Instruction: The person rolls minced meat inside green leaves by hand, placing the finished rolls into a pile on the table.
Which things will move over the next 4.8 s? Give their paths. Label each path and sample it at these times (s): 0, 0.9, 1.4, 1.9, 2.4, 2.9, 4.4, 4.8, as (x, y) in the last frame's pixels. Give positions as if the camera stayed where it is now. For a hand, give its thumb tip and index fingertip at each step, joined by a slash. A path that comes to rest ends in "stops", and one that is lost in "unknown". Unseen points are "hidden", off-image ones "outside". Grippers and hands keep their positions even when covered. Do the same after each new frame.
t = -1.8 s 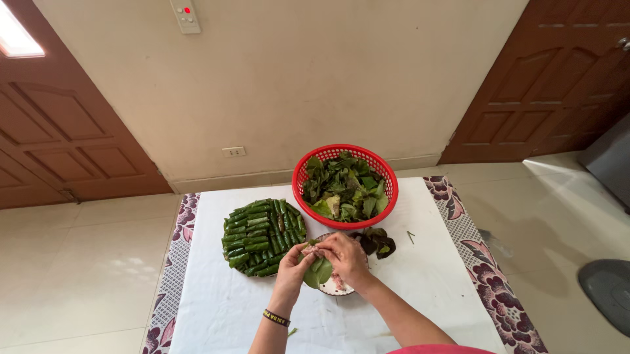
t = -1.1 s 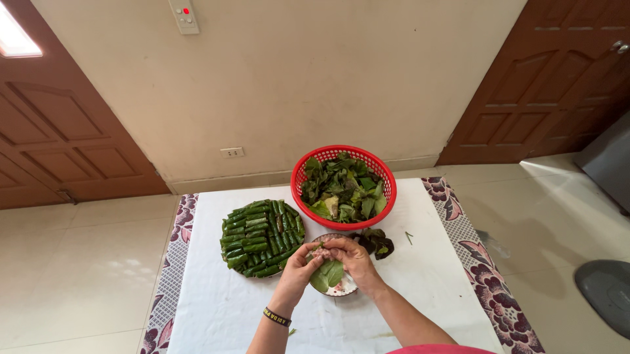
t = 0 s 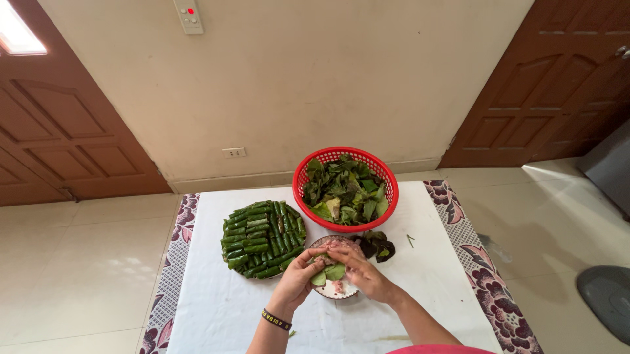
green leaf wrapped around minced meat: (329, 270) (331, 254) (329, 258) (317, 266) (251, 253) (250, 251) hidden hidden
left hand: (320, 261)/(325, 252) (329, 260)/(330, 253) (329, 261)/(328, 256) (317, 271)/(313, 266) (260, 255)/(258, 251) (258, 256)/(259, 252) (271, 257)/(264, 251) (294, 262)/(293, 256)
right hand: (348, 277)/(331, 258) (337, 259)/(334, 256) (334, 259)/(333, 255) (323, 268)/(320, 264) (334, 269)/(329, 261) (333, 273)/(327, 267) (361, 216)/(358, 212) (359, 204)/(357, 200)

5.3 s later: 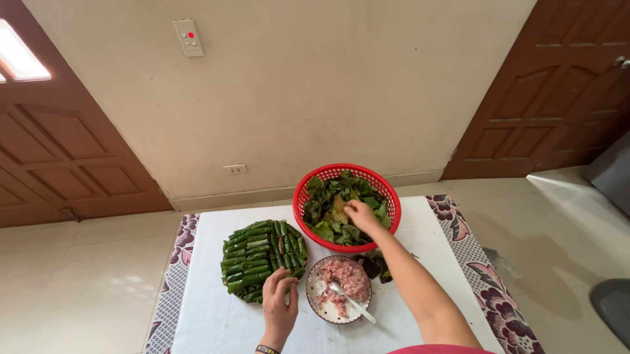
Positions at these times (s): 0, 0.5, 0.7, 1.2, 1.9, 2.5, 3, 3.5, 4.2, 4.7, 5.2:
yellowish wilted leaf: (340, 209) (335, 252) (334, 256) (339, 266) (327, 275) (312, 287) (309, 289) (309, 294) (314, 296) stops
bright green leaf: (323, 231) (323, 231) (323, 231) (323, 231) (323, 231) (323, 231) (324, 232) (334, 216) (328, 231) (328, 231) hidden
small green leaf: hidden hidden hidden hidden hidden hidden hidden hidden hidden (365, 218) (342, 257)
left hand: (294, 286)/(294, 281) (330, 260)/(334, 260) (329, 266)/(333, 263) (326, 276)/(326, 274) (316, 275)/(326, 272) (304, 281)/(310, 279) (304, 282)/(300, 275) (299, 276)/(285, 263) (323, 266)/(319, 252) (316, 268)/(318, 259) (333, 257)/(333, 256)
right hand: (343, 209)/(342, 209) (343, 250)/(343, 240) (338, 266)/(340, 255) (354, 264)/(349, 257) (345, 270)/(346, 258) (320, 284)/(322, 284) (333, 233)/(333, 231) (343, 218)/(343, 221) (347, 227)/(346, 219) (367, 212)/(367, 207) (342, 252)/(339, 241)

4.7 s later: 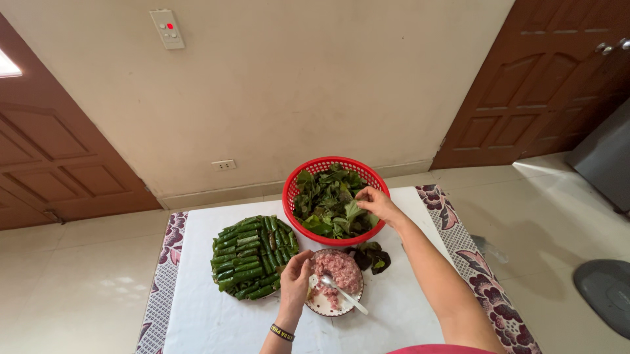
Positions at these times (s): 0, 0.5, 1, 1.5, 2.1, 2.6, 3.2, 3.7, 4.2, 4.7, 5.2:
small green leaf: (354, 210) (332, 249) (359, 198) hidden hidden hidden hidden hidden hidden hidden hidden
large green leaf: hidden hidden hidden hidden (348, 192) (345, 187) (342, 196) (344, 196) (337, 205) (328, 218) (330, 233)
left hand: (307, 261)/(309, 252) (323, 249)/(323, 249) (314, 261)/(315, 260) (312, 264)/(315, 263) (308, 265)/(311, 265) (315, 257)/(321, 254) (328, 202)/(328, 198) (335, 213)/(337, 204) (327, 214)/(326, 207) (317, 215)/(319, 211) (324, 231)/(325, 225)
right hand: (357, 204)/(357, 200) (332, 244)/(329, 234) (354, 208)/(362, 189) (308, 208)/(309, 194) (349, 191)/(347, 184) (360, 190)/(359, 177) (358, 193)/(357, 183) (356, 193)/(356, 184) (349, 206)/(343, 196) (346, 210)/(343, 196) (330, 230)/(330, 217)

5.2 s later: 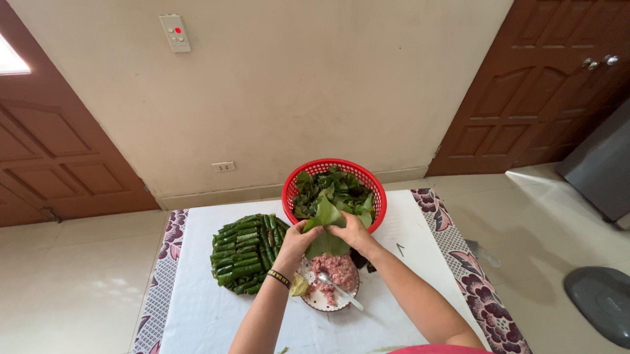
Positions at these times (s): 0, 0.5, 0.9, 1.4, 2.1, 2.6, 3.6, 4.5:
large green leaf: (326, 230) (326, 241) (304, 243) (314, 259) (313, 268) (305, 277) (291, 288) (293, 286)
torn green leaf half: hidden hidden (360, 203) (351, 216) stops
metal spoon: (339, 289) (339, 289) (339, 289) (339, 289) hidden hidden (326, 280) (314, 285)
left hand: (320, 228)/(321, 222) (315, 229)/(317, 228) (303, 230)/(304, 231) (317, 252)/(312, 245) (310, 261)/(313, 256) (301, 260)/(308, 257) (283, 278)/(286, 272) (287, 278)/(288, 273)
right hand: (326, 227)/(326, 215) (326, 231)/(324, 223) (358, 189)/(363, 183) (322, 246)/(319, 241) (322, 257)/(320, 250) (319, 277)/(307, 264) (327, 293)/(325, 289) (314, 291)/(314, 287)

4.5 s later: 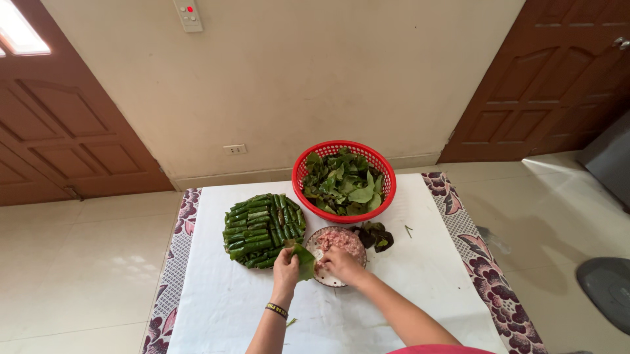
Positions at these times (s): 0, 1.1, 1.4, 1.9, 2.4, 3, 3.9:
large green leaf: (302, 262) (317, 267) (319, 269) (306, 259) (296, 255) (323, 265) (328, 263)
left hand: (297, 253)/(298, 249) (310, 252)/(316, 248) (312, 252)/(318, 246) (294, 245)/(299, 238) (291, 249)/(289, 237) (319, 254)/(322, 244) (324, 252)/(324, 244)
right hand: (323, 266)/(322, 263) (320, 261)/(316, 247) (322, 255)/(319, 249) (325, 254)/(322, 242) (326, 273)/(328, 273) (325, 256)/(320, 246) (334, 248)/(333, 242)

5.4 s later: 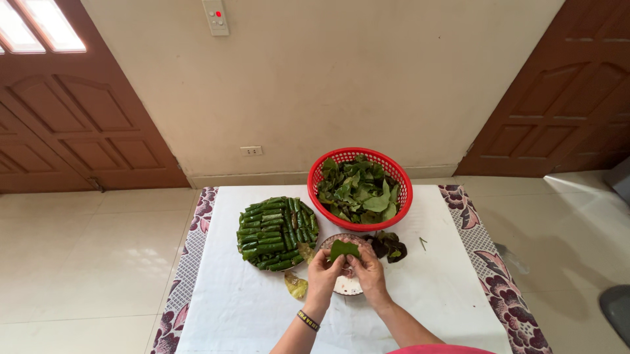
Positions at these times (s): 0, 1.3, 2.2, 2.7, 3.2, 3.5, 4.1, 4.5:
large green leaf: (344, 251) (317, 256) (262, 257) hidden hidden hidden hidden hidden
torn green leaf half: (378, 202) (378, 202) (378, 202) (378, 202) (378, 202) (378, 202) (386, 189) (369, 192)
left hand: (342, 256)/(340, 256) (318, 255)/(318, 251) (268, 257)/(268, 253) (273, 260)/(272, 252) (272, 259)/(271, 255) (280, 262)/(277, 253) (312, 272)/(312, 264) (312, 264)/(316, 256)
right hand: (349, 256)/(345, 247) (327, 255)/(325, 250) (322, 276)/(319, 269) (325, 280)/(322, 272) (327, 280)/(323, 275) (327, 276)/(325, 271) (382, 204)/(376, 200) (375, 187)/(373, 189)

